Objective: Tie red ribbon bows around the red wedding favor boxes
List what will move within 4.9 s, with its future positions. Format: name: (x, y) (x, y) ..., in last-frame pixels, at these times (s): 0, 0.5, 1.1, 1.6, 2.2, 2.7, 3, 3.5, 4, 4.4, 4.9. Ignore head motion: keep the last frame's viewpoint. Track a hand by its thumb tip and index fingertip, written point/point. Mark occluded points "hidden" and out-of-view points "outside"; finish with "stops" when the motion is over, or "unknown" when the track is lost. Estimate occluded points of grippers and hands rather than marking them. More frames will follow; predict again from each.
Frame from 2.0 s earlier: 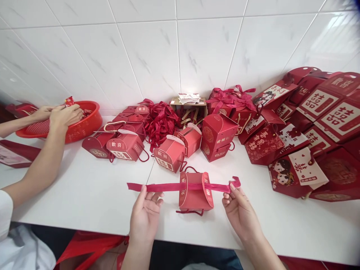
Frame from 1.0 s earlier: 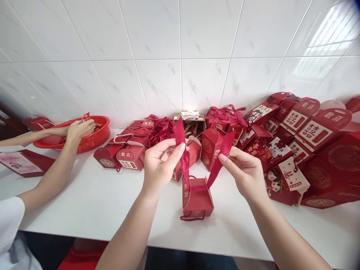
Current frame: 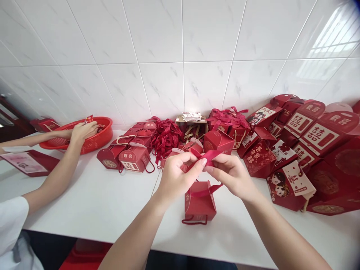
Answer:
small red favor box with cord handles: (200, 204) (200, 204) (200, 204) (200, 204) (200, 201) (201, 201) (206, 201) (209, 203) (206, 204) stops
red satin ribbon: (209, 157) (195, 173) (200, 191) (201, 193) (200, 195) (200, 194) (204, 195) (211, 194) (202, 189) (195, 188) (199, 190)
left hand: (207, 161)/(203, 172) (194, 166)/(192, 180) (154, 201)/(153, 199) (183, 193)/(182, 191) (192, 196)/(178, 200) (190, 197)/(184, 185) (207, 201)/(206, 192) (200, 193)/(205, 183) (197, 190)/(194, 182) (192, 188)/(193, 190) (195, 192)/(193, 195)
right hand: (205, 165)/(201, 168) (211, 176)/(199, 174) (253, 190)/(250, 194) (220, 193)/(219, 190) (209, 197)/(223, 203) (220, 201)/(224, 207) (226, 196)/(225, 198) (218, 199)/(217, 190) (202, 191)/(196, 185) (199, 192)/(192, 187) (198, 194)/(196, 198)

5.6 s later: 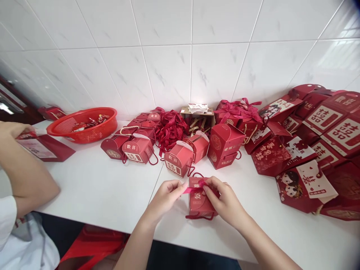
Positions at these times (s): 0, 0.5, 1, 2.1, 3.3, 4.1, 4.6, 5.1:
red satin ribbon: (200, 184) (206, 182) (207, 183) (203, 182) (203, 196) (200, 197) (202, 197) (200, 201)
left hand: (188, 183)/(179, 198) (219, 167)/(220, 163) (201, 190)/(198, 194) (198, 184)/(197, 185) (198, 191)/(206, 190) (195, 186)/(196, 190) (202, 197)/(199, 198) (203, 193)/(197, 196)
right hand: (204, 186)/(202, 191) (203, 191)/(203, 200) (207, 188)/(211, 186) (205, 188)/(202, 198) (218, 220)/(213, 212) (209, 205)/(198, 201) (209, 204)/(203, 202) (210, 207)/(197, 205)

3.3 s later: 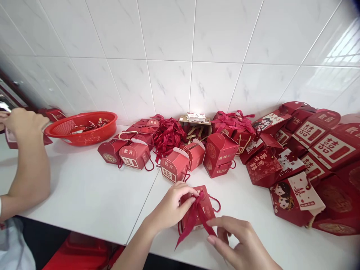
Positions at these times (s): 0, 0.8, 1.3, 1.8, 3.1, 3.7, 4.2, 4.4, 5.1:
red satin ribbon: (197, 204) (194, 204) (195, 205) (194, 209) (201, 199) (202, 198) (202, 200) stops
left hand: (192, 198)/(200, 198) (189, 193)/(190, 197) (196, 205)/(193, 206) (197, 201)/(191, 204) (201, 201)/(197, 197) (201, 199)/(198, 198) (201, 201)/(195, 202) (202, 205)/(196, 199) (203, 201)/(194, 201)
right hand: (210, 229)/(206, 221) (202, 213)/(192, 208) (203, 211)/(196, 210) (203, 216)/(191, 212) (214, 193)/(212, 184) (209, 193)/(210, 201) (211, 189)/(214, 200) (212, 190)/(214, 200) (212, 187)/(212, 196)

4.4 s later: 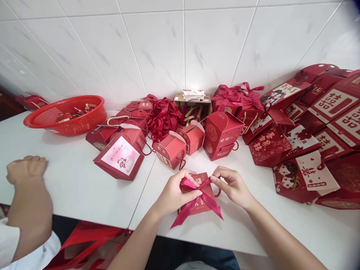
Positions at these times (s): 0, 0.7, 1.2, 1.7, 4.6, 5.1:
small red favor box with cord handles: (199, 196) (200, 196) (200, 197) (198, 199) (226, 80) (226, 80)
red satin ribbon: (200, 189) (201, 189) (201, 190) (198, 192) (228, 66) (229, 62)
left hand: (200, 192)/(194, 186) (201, 188)/(192, 189) (201, 189)/(194, 188) (188, 175)/(188, 188) unknown
right hand: (211, 177)/(213, 186) (211, 174)/(211, 182) (212, 175)/(213, 184) (222, 168)/(217, 173) (215, 82)/(232, 69) (218, 73)/(235, 55)

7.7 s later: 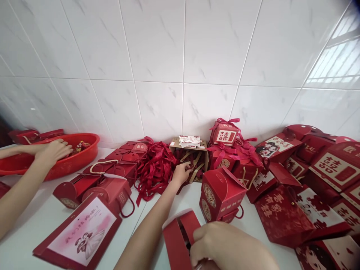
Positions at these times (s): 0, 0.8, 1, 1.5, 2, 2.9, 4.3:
small red favor box with open flaps: (207, 265) outside stops
small red favor box with open flaps: (182, 238) (168, 246) (168, 246) (168, 246) (168, 246) hidden hidden
red gift box with pink picture panel: (80, 232) (80, 232) (80, 232) (80, 232) (80, 232) (163, 230) (203, 227)
gold and red handle strap with stud: hidden (180, 210) (179, 215) outside outside outside (202, 219)
left hand: (193, 168)/(191, 164) (177, 213)/(176, 197) (177, 210)/(174, 192) (172, 251)/(184, 245) (182, 248)/(188, 267) (143, 219)/(138, 206) (192, 230)/(191, 229)
right hand: (206, 268)/outside (185, 220)/(183, 214) (184, 227)/(184, 226) (189, 261)/(192, 254) outside/(190, 265) outside (209, 222)/(228, 213)

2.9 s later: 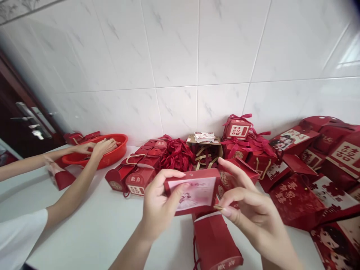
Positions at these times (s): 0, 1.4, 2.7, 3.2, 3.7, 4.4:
red gift box with pink picture panel: (192, 193) (222, 190) (206, 201) (210, 193) (213, 191) (213, 191)
gold and red handle strap with stud: (218, 208) (221, 179) (185, 204) (200, 222) (201, 218) (204, 224)
left hand: (182, 180)/(177, 173) (214, 187)/(215, 183) (177, 191)/(159, 171) (204, 206)/(214, 209) (207, 205)/(217, 204) (212, 212)/(223, 214)
right hand: (220, 207)/(220, 212) (226, 182)/(239, 174) (221, 217)/(232, 219) (218, 216)/(228, 217) (220, 211)/(232, 213) (224, 211)/(234, 213)

